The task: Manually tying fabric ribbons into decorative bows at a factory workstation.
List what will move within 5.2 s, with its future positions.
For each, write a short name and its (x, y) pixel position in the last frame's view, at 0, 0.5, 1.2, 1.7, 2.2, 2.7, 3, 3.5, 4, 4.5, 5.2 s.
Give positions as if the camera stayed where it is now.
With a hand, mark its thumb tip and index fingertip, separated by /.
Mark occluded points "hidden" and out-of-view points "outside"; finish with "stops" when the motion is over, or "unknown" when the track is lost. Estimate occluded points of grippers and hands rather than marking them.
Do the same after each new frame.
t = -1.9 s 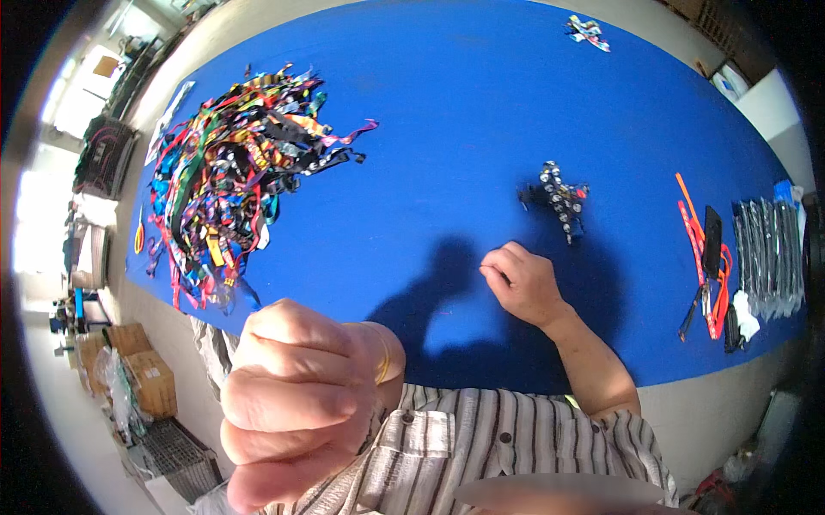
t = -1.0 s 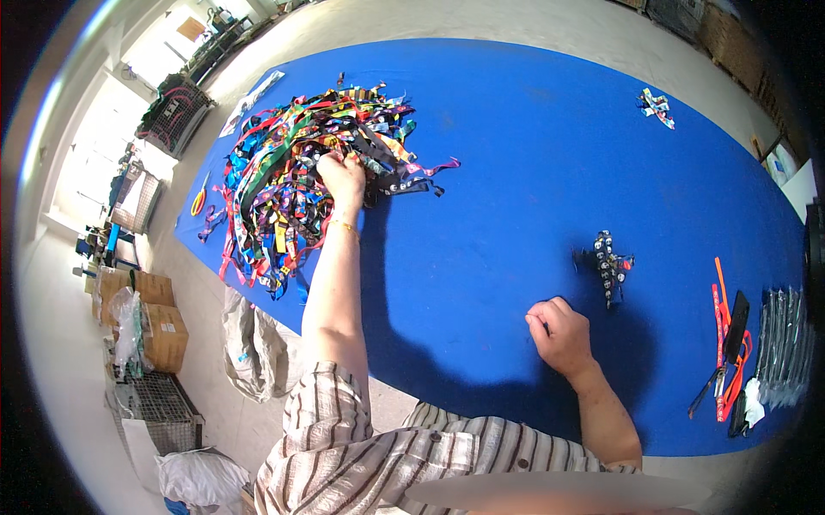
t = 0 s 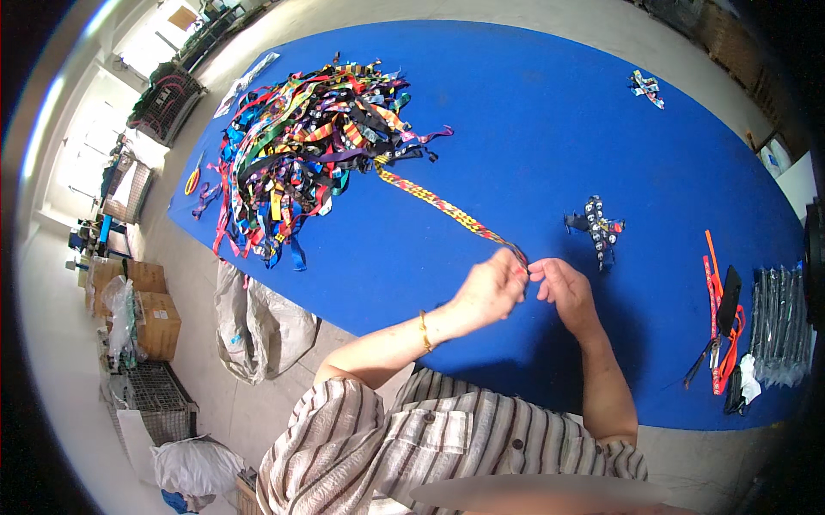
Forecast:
yellow and black checkered ribbon: (445, 207) (456, 219) (455, 223) (461, 231) (546, 302) (543, 294) (549, 302) (552, 299) (553, 299) (542, 297) (562, 267)
left hand: (523, 273)/(518, 276) (538, 313)/(534, 311) (543, 323)/(545, 310) (542, 290)/(543, 287) (478, 273)/(470, 279) (446, 249)/(443, 250) (437, 253)/(433, 251) (422, 248)/(420, 248) (444, 248)/(439, 244) (518, 295)/(527, 285) (560, 257)/(563, 262)
right hand: (548, 265)/(535, 271) (539, 279)/(533, 275) (541, 282)/(533, 276) (540, 294)/(540, 282) (622, 332)/(624, 323) (635, 333)/(639, 324) (649, 338)/(654, 329) (660, 340)/(667, 334) (604, 311)/(609, 306) (543, 291)/(548, 289) (570, 260)/(557, 241)

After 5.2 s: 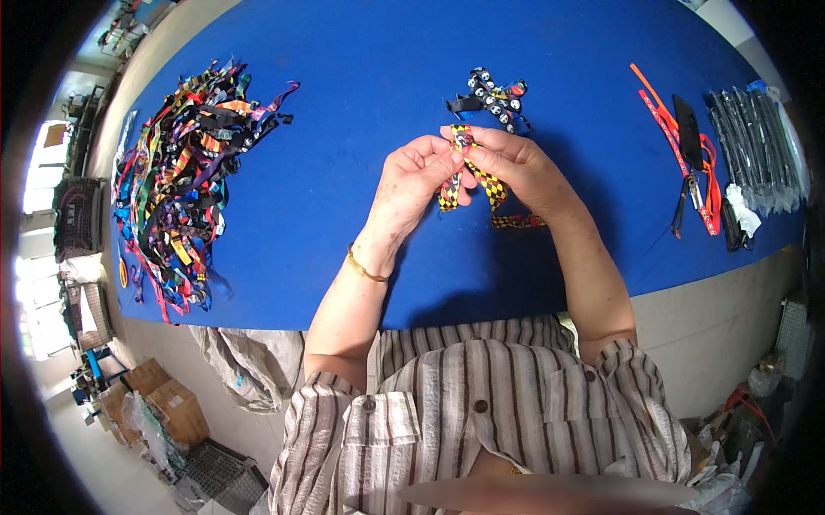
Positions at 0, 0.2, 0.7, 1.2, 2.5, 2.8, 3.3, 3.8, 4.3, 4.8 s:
yellow and black checkered ribbon: (467, 161) (467, 164) (467, 177) (475, 188) (463, 187) (436, 162) (425, 161) (426, 163) (450, 171) (460, 173)
left hand: (459, 151)/(467, 154) (460, 156)/(467, 158) (462, 156)/(470, 163) (472, 171)/(474, 179) (463, 165)/(468, 172) (427, 138)/(438, 144) (398, 132)/(417, 142) (400, 134)/(414, 144) (435, 151)/(447, 164) (459, 165)/(468, 174)
right hand: (471, 149)/(449, 135) (471, 155)/(449, 139) (472, 165)/(456, 148) (471, 164)/(470, 162) (468, 166)/(467, 167) (454, 201)/(458, 197) (464, 176)/(458, 164) (482, 152)/(464, 150) (477, 155)/(460, 156) (472, 169)/(448, 157)

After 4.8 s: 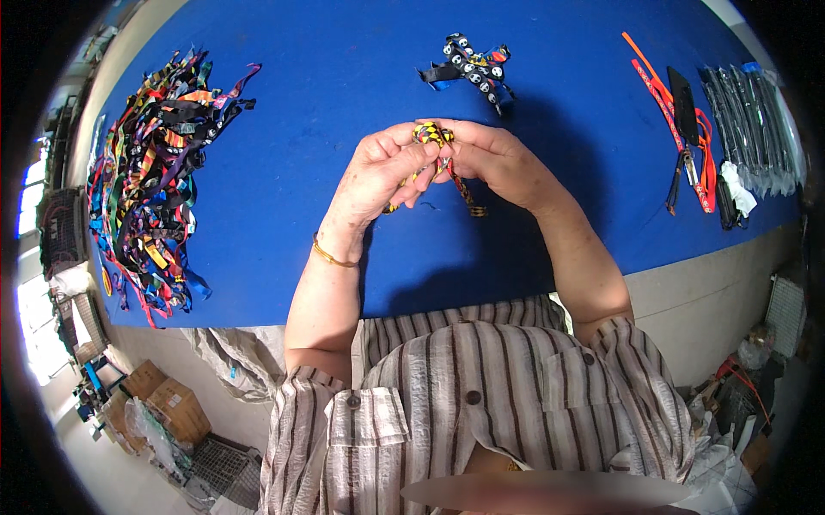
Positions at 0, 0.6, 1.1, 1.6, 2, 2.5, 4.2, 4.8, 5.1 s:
yellow and black checkered ribbon: (436, 148) (436, 148) (433, 141) (434, 141) (433, 130) (428, 138) (433, 140) (439, 144) (440, 147)
left hand: (434, 140)/(445, 149) (428, 136)/(441, 145) (426, 130)/(435, 143) (423, 127)/(434, 134) (396, 115)/(417, 112) (394, 116)/(419, 114) (417, 126)/(422, 135) (422, 129)/(416, 131) (435, 137)/(438, 131)
right hand: (449, 143)/(422, 131) (451, 132)/(446, 142) (440, 156)/(440, 143) (447, 134)/(446, 134) (476, 110)/(469, 110) (483, 108)/(473, 102) (450, 129)/(441, 120) (448, 135)/(453, 111) (448, 138)/(451, 117)

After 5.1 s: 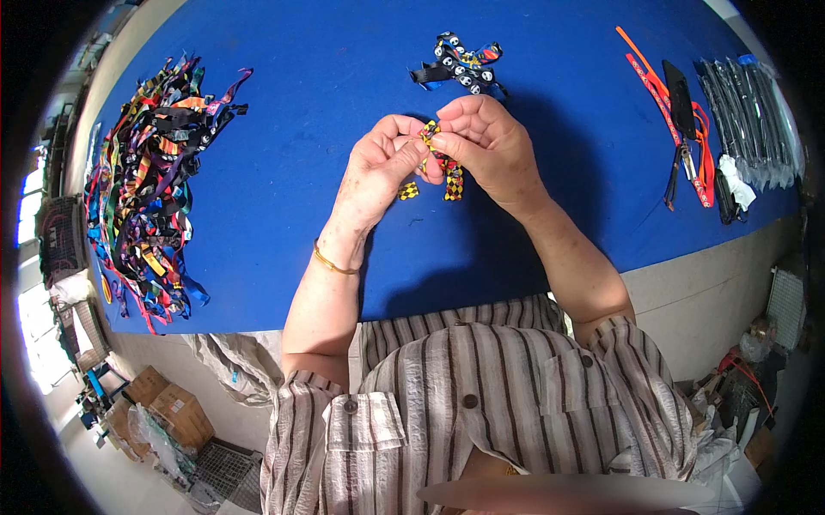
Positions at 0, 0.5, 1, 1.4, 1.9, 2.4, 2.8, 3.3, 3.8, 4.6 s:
yellow and black checkered ribbon: (432, 148) (421, 145) (426, 150) (421, 142) (424, 144) (445, 165) (422, 143) (429, 148) (434, 146) (427, 154)
left hand: (427, 138)/(430, 131) (404, 122)/(409, 125) (421, 134)/(420, 131) (423, 135)/(422, 123) (420, 138)/(417, 132) (443, 156)/(434, 151) (424, 133)/(414, 133) (427, 139)/(424, 137) (432, 145)/(422, 144) (422, 146)/(407, 147)
right hand: (440, 138)/(443, 117) (439, 141)/(433, 129) (435, 143)/(433, 133) (435, 144)/(434, 142) (436, 138)/(432, 141) (438, 136)/(438, 146) (434, 143)/(431, 134) (442, 142)/(433, 131) (436, 137)/(431, 135) (443, 154)/(439, 144)

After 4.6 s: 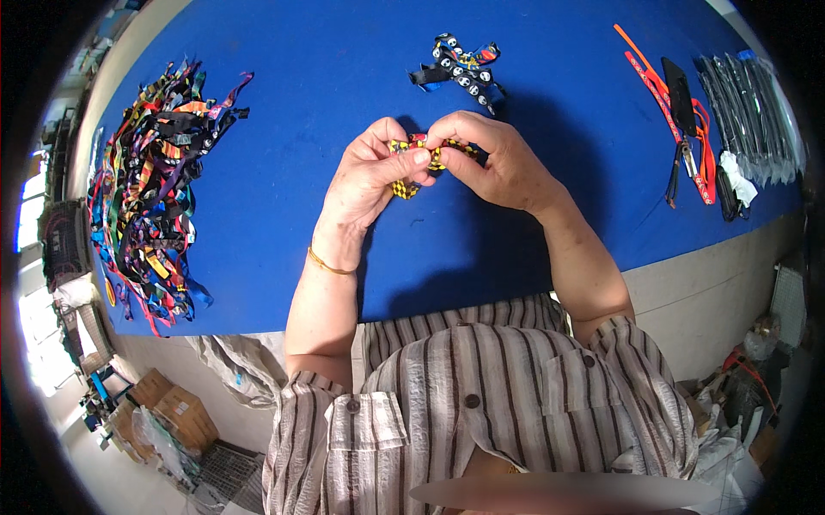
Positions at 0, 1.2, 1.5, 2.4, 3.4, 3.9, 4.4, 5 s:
left hand: (421, 147)/(406, 148) (439, 154)/(413, 156) (432, 149)/(410, 155) (428, 157)/(421, 157) (418, 141)/(409, 100) (433, 151)/(427, 129) (421, 145)/(418, 126) (427, 151)/(427, 132)
right hand: (441, 155)/(438, 145) (444, 143)/(449, 134) (441, 149)/(447, 139) (443, 135)/(446, 139) (450, 125)/(457, 124) (441, 137)/(445, 138) (447, 138)/(442, 135) (448, 144)/(443, 139)

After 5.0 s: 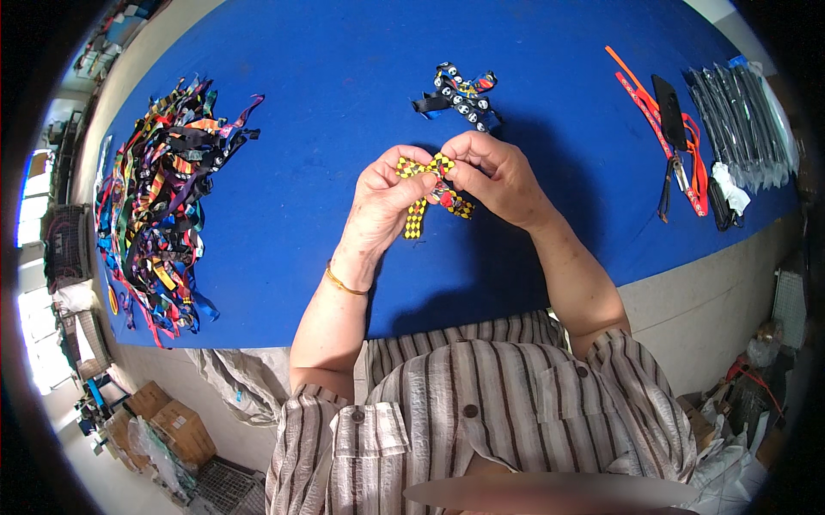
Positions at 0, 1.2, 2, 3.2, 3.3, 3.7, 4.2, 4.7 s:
yellow and black checkered ribbon: (433, 180) (435, 174) (439, 175) (447, 170) (450, 168) (448, 169) (434, 159) (436, 168)
left hand: (429, 176)/(430, 157) (434, 173)/(430, 155) (444, 176)/(434, 162) (426, 164)/(419, 165) (427, 165)/(419, 165) (413, 161)/(412, 162) (423, 162)/(425, 154) (430, 164)/(416, 159)
right hand: (449, 170)/(445, 165) (454, 165)/(433, 146) (456, 152)/(440, 145) (446, 161)/(439, 157) (438, 167)/(434, 163) (445, 163)/(445, 165) (444, 152)/(428, 139) (447, 153)/(443, 153)

